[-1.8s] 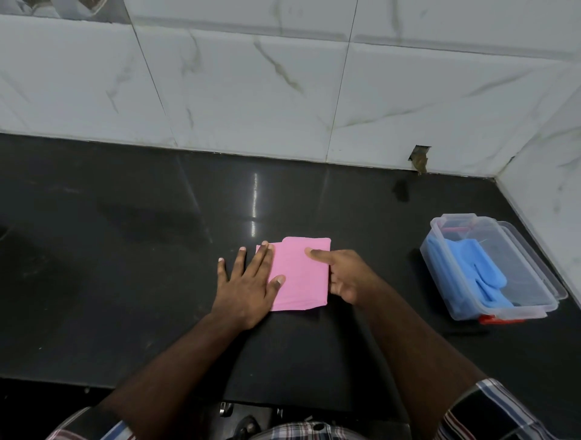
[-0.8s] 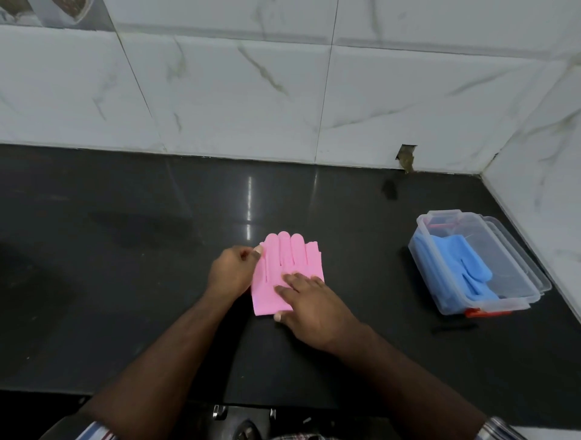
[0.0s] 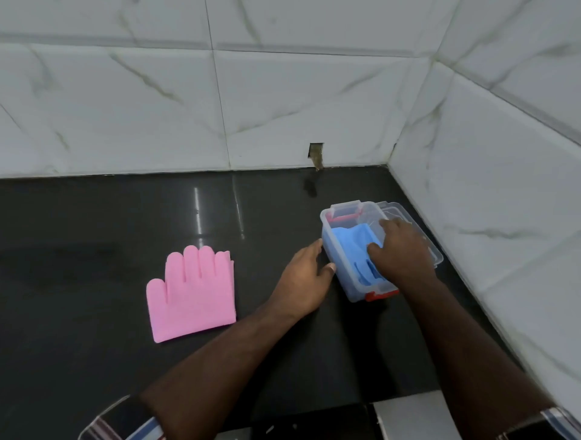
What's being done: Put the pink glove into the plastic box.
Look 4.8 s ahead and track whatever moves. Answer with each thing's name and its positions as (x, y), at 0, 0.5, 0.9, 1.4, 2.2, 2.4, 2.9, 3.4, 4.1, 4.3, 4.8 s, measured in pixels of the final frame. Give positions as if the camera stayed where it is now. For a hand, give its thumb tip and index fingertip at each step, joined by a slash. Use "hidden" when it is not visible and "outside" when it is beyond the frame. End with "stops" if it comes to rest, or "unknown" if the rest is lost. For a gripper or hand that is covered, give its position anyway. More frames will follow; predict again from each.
pink rubber glove: (192, 295) (192, 295) (192, 295) (182, 295) (170, 286) (167, 281) (227, 238) (293, 241) (291, 252) stops
clear plastic box: (361, 251) (324, 250) (288, 259) stops
left hand: (330, 266)/(327, 240) (299, 254)/(300, 235) (193, 271)/(190, 254) (161, 291)/(159, 291) (156, 280)/(169, 287) (152, 272)/(165, 275) (200, 231)/(203, 214) (269, 234)/(266, 218) (271, 240)/(265, 224) (274, 241)/(266, 228) (292, 277)/(286, 244)
right hand: (373, 247)/(383, 226) (327, 251)/(338, 226) (250, 245)/(251, 222) (213, 278)/(238, 263) (198, 276)/(205, 269) (199, 270)/(203, 263) (266, 229)/(266, 213) (313, 235)/(313, 215) (305, 245)/(311, 239) (305, 246)/(310, 236) (312, 271)/(297, 230)

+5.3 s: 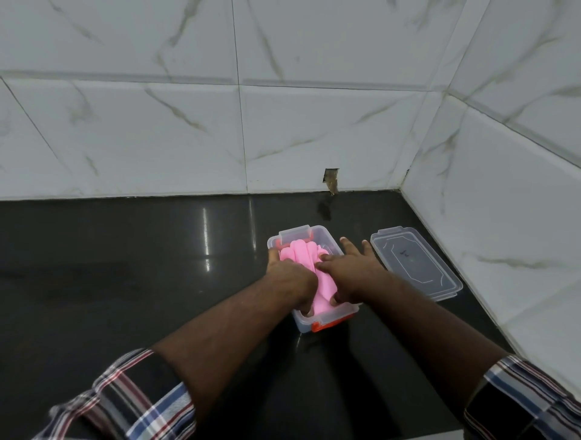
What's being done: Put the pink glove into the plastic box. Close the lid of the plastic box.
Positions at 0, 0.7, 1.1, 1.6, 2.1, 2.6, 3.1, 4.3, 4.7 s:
pink rubber glove: (314, 273) (313, 280) (318, 276) (309, 286) (272, 279) stops
clear plastic box: (314, 280) (314, 280) (315, 281) (292, 283) (272, 284) stops
clear plastic lid: (415, 263) (415, 263) (415, 263) (415, 263) (416, 262) (411, 261) (376, 213) (269, 260) (259, 269)
left hand: (308, 310)/(299, 288) (297, 280)/(293, 270) (279, 267)/(293, 259) (308, 263)/(314, 246) (405, 291)/(402, 282) (403, 276)/(405, 268) (350, 196)/(362, 168) (212, 247)/(207, 268) (201, 261)/(198, 287)
right hand: (330, 298)/(313, 262) (315, 302)/(302, 260) (339, 268)/(341, 249) (331, 260)/(328, 241) (408, 298)/(407, 296) (409, 291)/(408, 290) (416, 225)/(415, 218) (309, 236)/(307, 231) (300, 243)/(301, 240)

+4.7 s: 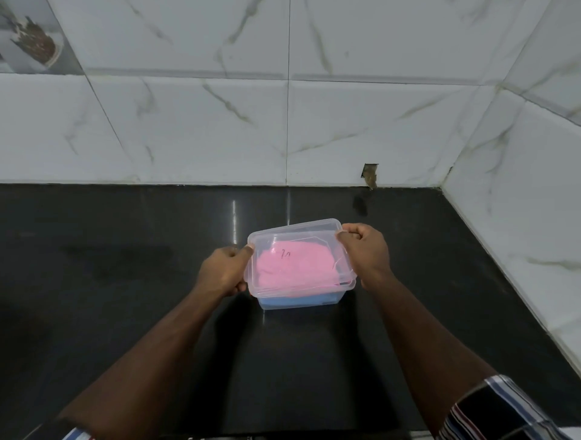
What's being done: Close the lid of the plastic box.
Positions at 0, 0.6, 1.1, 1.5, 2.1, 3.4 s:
clear plastic box: (300, 277) (300, 277) (300, 277) (292, 280) (302, 278) (305, 243)
clear plastic lid: (299, 257) (305, 261) (305, 264) (298, 265) (305, 264) (306, 223)
left hand: (249, 244)/(245, 267) (275, 249)/(259, 228) (282, 252)/(265, 228) (288, 254)/(276, 226) (296, 259)/(293, 235) (295, 248)/(296, 237)
right hand: (343, 232)/(343, 230) (346, 237)/(344, 226) (338, 242)/(339, 219) (300, 260)/(306, 240) (311, 268)/(308, 251) (324, 259)/(313, 247)

